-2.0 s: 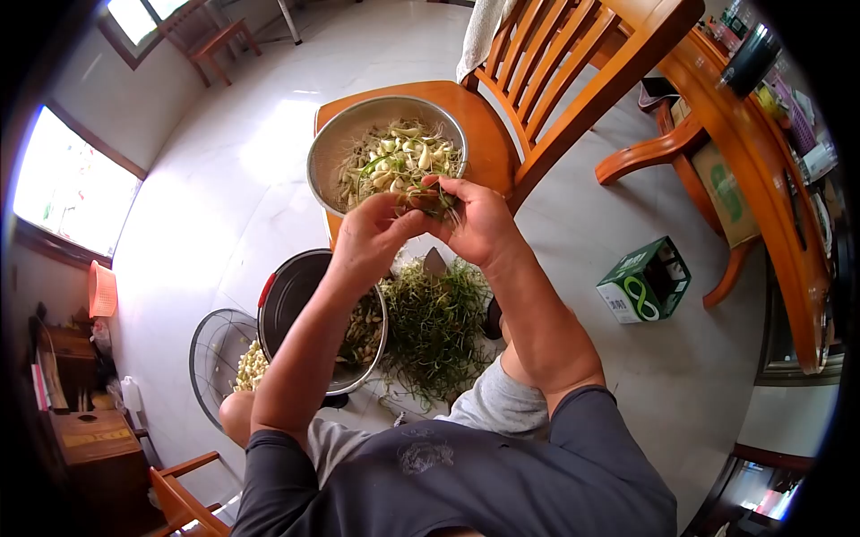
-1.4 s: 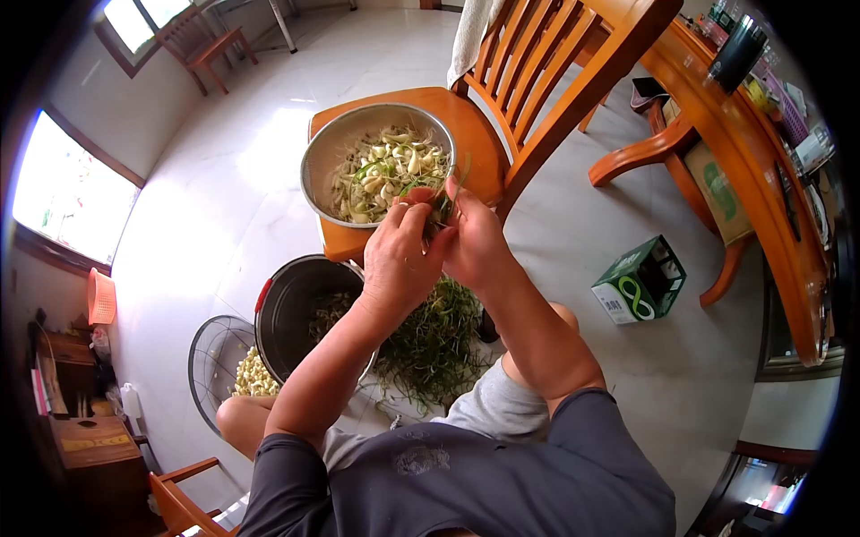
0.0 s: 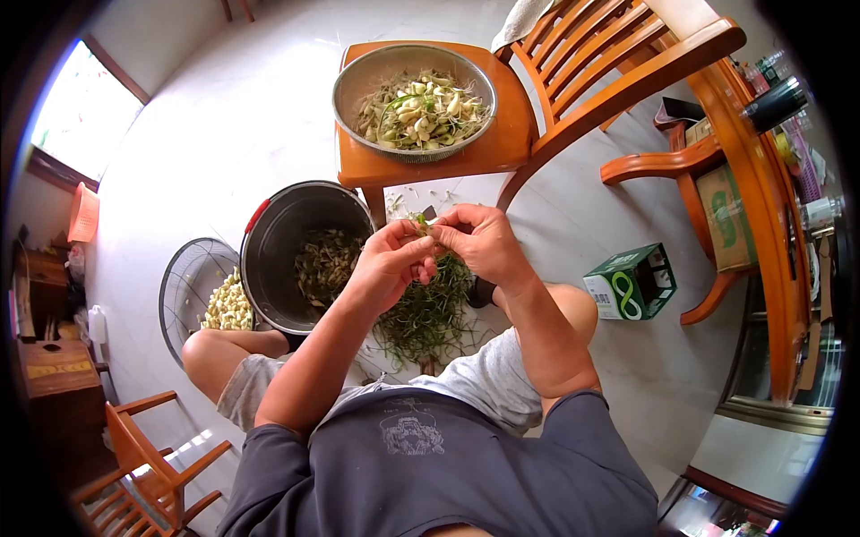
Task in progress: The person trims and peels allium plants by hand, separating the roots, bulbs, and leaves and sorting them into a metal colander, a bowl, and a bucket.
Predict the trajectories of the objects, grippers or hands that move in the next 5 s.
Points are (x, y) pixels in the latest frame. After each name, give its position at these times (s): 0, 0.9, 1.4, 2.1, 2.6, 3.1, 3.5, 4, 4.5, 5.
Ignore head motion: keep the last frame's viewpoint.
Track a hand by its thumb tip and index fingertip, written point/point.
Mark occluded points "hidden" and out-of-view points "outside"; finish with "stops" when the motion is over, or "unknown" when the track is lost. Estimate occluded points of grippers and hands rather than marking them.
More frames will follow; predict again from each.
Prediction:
left hand: (428, 237)/(428, 235) (356, 276)/(360, 264) (412, 81)/(410, 86) (383, 108)/(375, 108) (377, 128)/(373, 130) (393, 76)/(387, 76) (398, 81)/(403, 79) (383, 49)/(384, 55) (401, 89)/(400, 88) (396, 105)/(395, 101)
right hand: (436, 229)/(432, 231) (424, 104)/(428, 92) (413, 63)/(421, 68) (452, 196)/(439, 188) (426, 154)/(423, 150) (406, 71)/(404, 66) (411, 86)/(417, 87) (451, 233)/(418, 208) (432, 108)/(435, 107) (416, 102)/(417, 100)

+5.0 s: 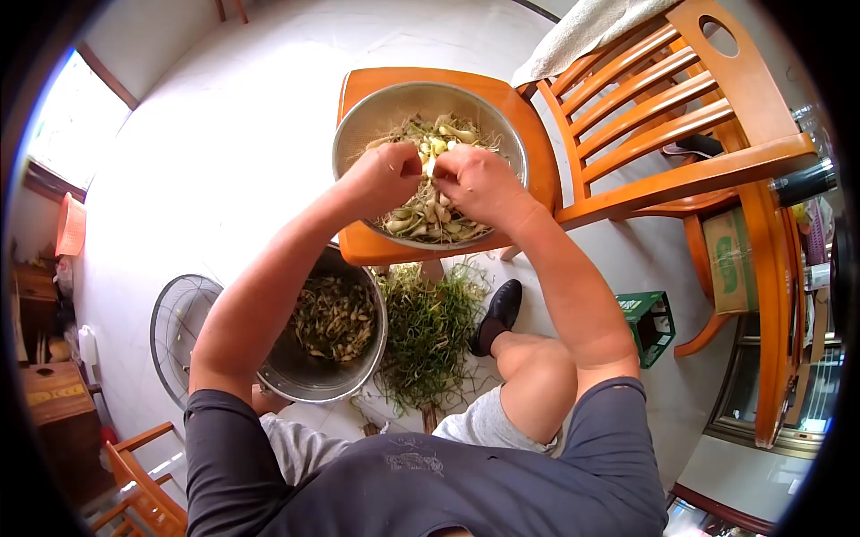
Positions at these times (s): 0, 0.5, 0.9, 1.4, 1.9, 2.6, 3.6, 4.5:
left hand: (414, 180)/(412, 172) (370, 148)/(370, 149) (394, 200)/(402, 207) (406, 186)/(402, 179) (424, 187)/(422, 173) (430, 137)/(417, 151) (399, 165)/(401, 167) (428, 173)/(419, 177)
right hand: (441, 180)/(441, 175) (515, 289)/(494, 286) (456, 255)/(455, 249) (420, 195)/(417, 171) (433, 173)/(427, 170) (483, 166)/(479, 163) (456, 212)/(453, 209) (452, 170)/(447, 153)

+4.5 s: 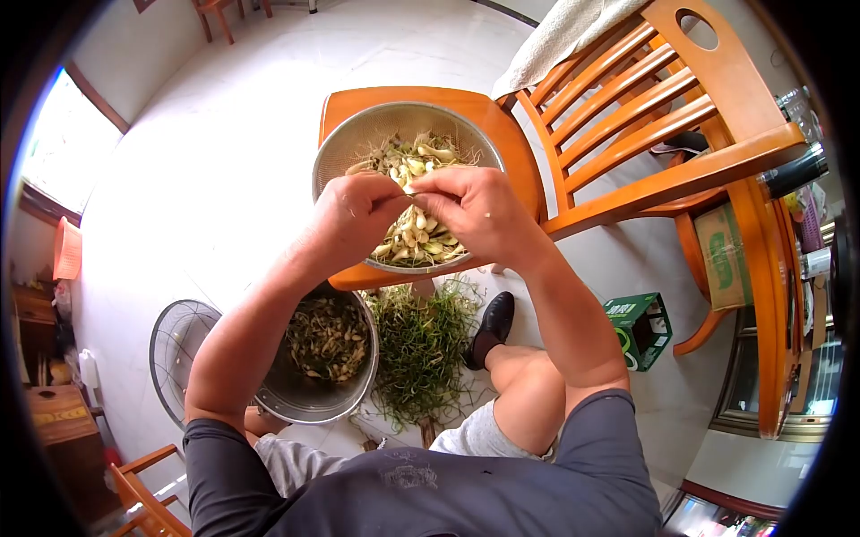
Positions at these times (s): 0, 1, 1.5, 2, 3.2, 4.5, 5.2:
left hand: (401, 200)/(393, 204) (449, 252)/(443, 236) (469, 240)/(455, 238) (412, 202)/(384, 206) (336, 382)/(324, 381) (347, 381)/(332, 381) (365, 421)/(366, 416)
right hand: (423, 197)/(418, 179) (458, 162)/(459, 165) (500, 150)/(494, 150) (495, 349)/(479, 332) (423, 140)/(424, 137) (494, 181)/(492, 182) (418, 184)/(411, 178)

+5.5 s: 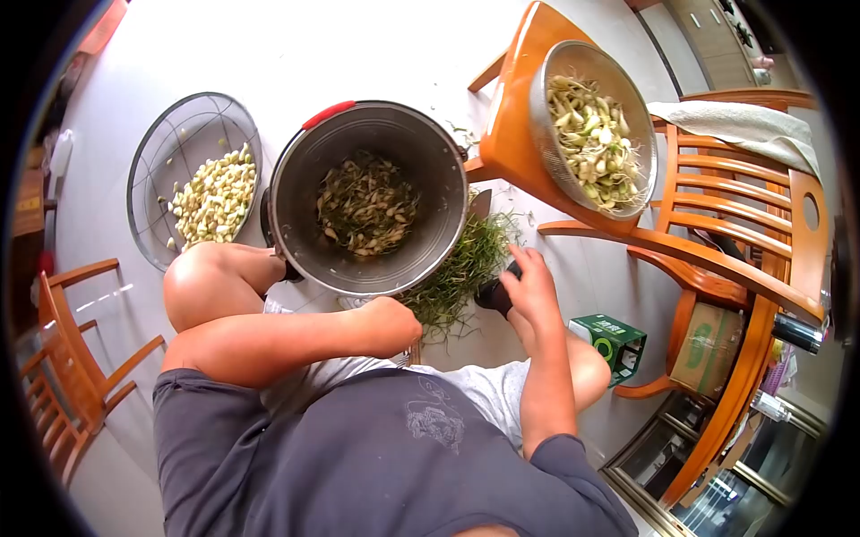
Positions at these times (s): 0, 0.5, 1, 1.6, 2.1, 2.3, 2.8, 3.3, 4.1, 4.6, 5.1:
bunch of allium bulbs with roots and stems: hidden hidden (373, 233) (411, 211) (423, 215) (430, 228) (413, 219) (383, 233) (386, 234) (384, 236) (401, 218)
left hand: (392, 340)/(391, 340) (359, 330)/(353, 322) (348, 325)/(347, 313) (341, 214)/(367, 178) (364, 265)/(422, 206) (377, 216)/(423, 212) (388, 195)/(399, 210) (391, 202)/(383, 222) (389, 181)/(379, 208) (391, 178)/(376, 208) (393, 160)/(388, 191)
right hand: (509, 268)/(515, 253) (375, 243)/(375, 233) (374, 235)/(373, 228) (430, 203)/(428, 182) (442, 205)/(432, 181) (459, 221)/(447, 198) (442, 214)/(432, 194) (389, 223)/(382, 198) (384, 215)/(381, 210) (384, 205)/(376, 215) (416, 175)/(402, 188)

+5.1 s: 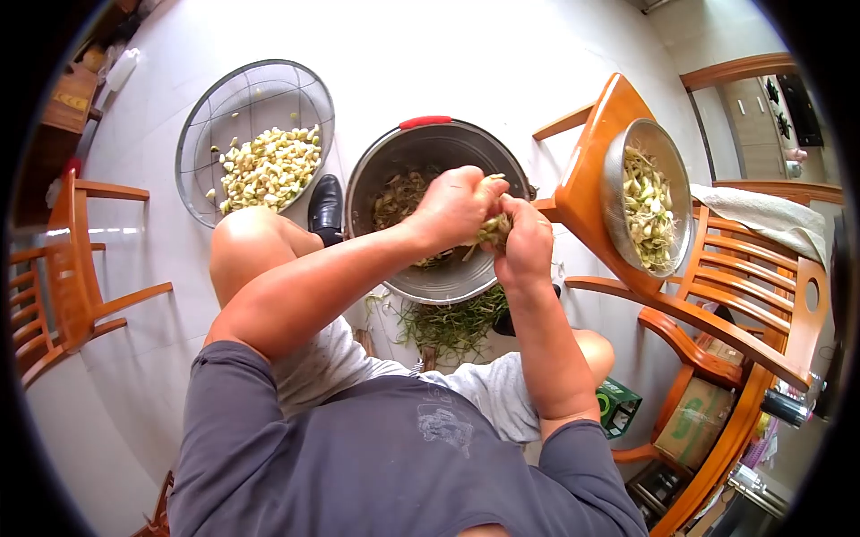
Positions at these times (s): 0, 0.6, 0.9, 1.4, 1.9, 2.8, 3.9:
bunch of allium bulbs with roots and stems: (492, 231) (487, 247) (478, 250) (493, 239) (495, 251) (525, 263) (523, 290)
left hand: (502, 179)/(487, 204) (494, 186)/(463, 195) (495, 187)/(463, 193) (456, 130)/(460, 154) (502, 113)/(516, 139) (492, 144)/(492, 146) (686, 226)/(702, 174)
right hand: (512, 198)/(498, 205) (488, 210)/(479, 229) (468, 235)/(471, 245) (493, 226)/(489, 232) (497, 224)/(487, 229) (524, 250)/(521, 257) (523, 264)/(519, 272)

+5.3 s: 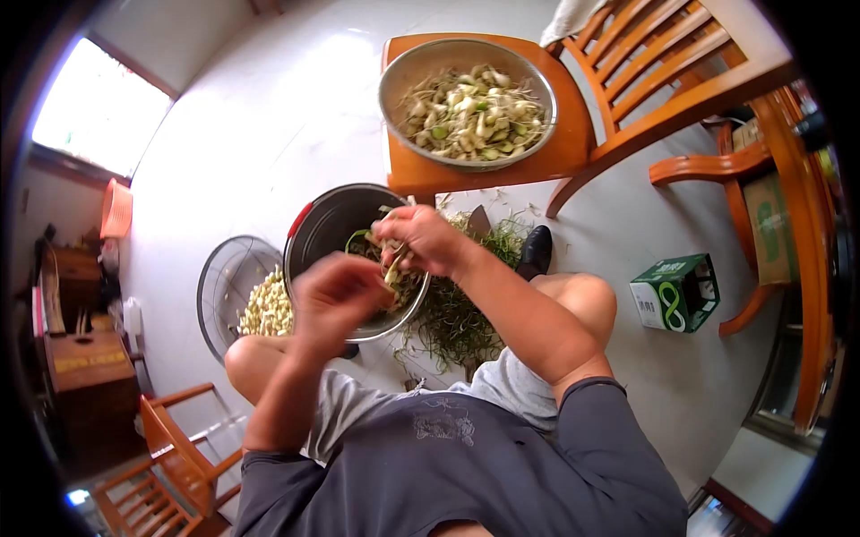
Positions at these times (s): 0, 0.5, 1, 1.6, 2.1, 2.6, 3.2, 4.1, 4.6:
bunch of allium bulbs with roots and stems: (395, 252) (371, 255) (357, 266) (359, 276) (375, 252) (378, 250) (387, 254) (407, 235) (404, 266)
single white allium bulb with thin stem: hidden hidden hidden hidden hidden hidden (370, 271) (313, 229) hidden
left hand: (381, 296)/(381, 273) (376, 294)/(379, 283) (334, 273)/(342, 276) (348, 296)/(343, 299) (335, 269)/(335, 273) (365, 268)/(361, 254) (369, 277)/(361, 276) (296, 224)/(318, 214) (435, 68)/(416, 63)
right hand: (379, 225)/(377, 232) (362, 223)/(362, 235) (349, 254)/(346, 259) (354, 266)/(361, 266) (372, 227)/(365, 236) (377, 231)/(366, 237) (390, 230)/(381, 235) (390, 229)/(392, 221) (385, 257)/(386, 253)

